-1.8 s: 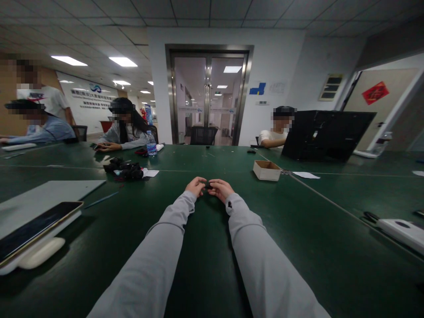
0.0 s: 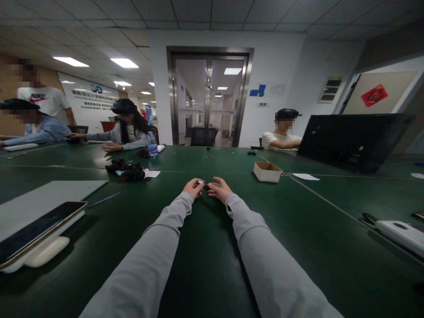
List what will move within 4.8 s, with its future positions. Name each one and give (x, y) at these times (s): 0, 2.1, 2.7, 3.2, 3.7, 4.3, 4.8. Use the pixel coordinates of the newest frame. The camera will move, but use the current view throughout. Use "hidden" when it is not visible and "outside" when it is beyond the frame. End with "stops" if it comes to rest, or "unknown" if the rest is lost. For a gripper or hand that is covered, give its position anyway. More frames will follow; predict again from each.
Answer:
black binder clip: hidden hidden (322, 233) (215, 190) (209, 186) (208, 185) (209, 182)

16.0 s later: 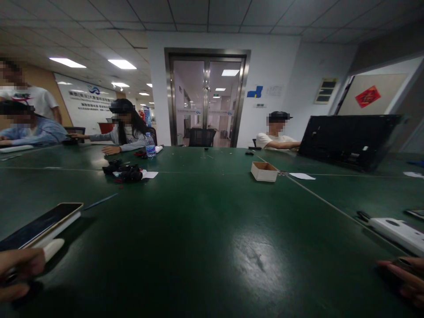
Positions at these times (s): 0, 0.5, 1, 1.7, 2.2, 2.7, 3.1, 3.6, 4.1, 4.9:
black binder clip: hidden (155, 209) (197, 191) (207, 188) (208, 185) stops

